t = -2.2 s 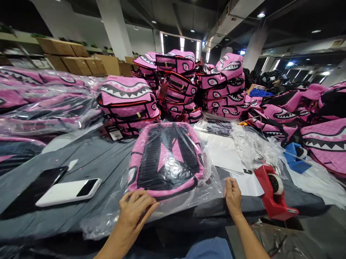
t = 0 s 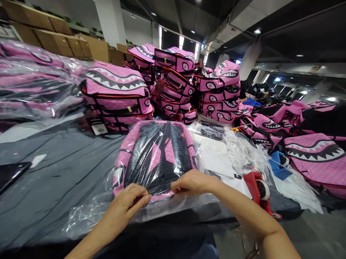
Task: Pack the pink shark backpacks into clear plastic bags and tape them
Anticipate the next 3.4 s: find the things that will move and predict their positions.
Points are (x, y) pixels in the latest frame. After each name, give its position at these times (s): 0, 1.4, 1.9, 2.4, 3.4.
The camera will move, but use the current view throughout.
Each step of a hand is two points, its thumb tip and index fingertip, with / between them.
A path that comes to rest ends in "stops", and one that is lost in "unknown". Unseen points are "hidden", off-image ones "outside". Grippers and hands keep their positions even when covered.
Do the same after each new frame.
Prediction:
left hand: (153, 194)/(146, 204) (129, 200)/(126, 206) (129, 196)/(124, 207) (130, 193)/(124, 206) (130, 192)/(131, 202)
right hand: (175, 198)/(179, 196) (271, 205)/(272, 210) unknown

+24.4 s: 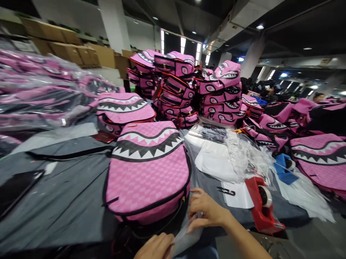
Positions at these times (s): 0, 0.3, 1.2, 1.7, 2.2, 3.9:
pink checkered shark backpack: (149, 171) (149, 171) (149, 171) (149, 171) (150, 171) (144, 161)
white translucent wrapping sheet: (185, 237) (160, 243) (160, 240) (169, 224) (157, 231) (148, 204)
right hand: (185, 231)/(189, 224) (176, 220)/(179, 216) (185, 222)/(189, 213) (184, 189)/(193, 191) (176, 216)/(174, 214) (164, 208)/(176, 191)

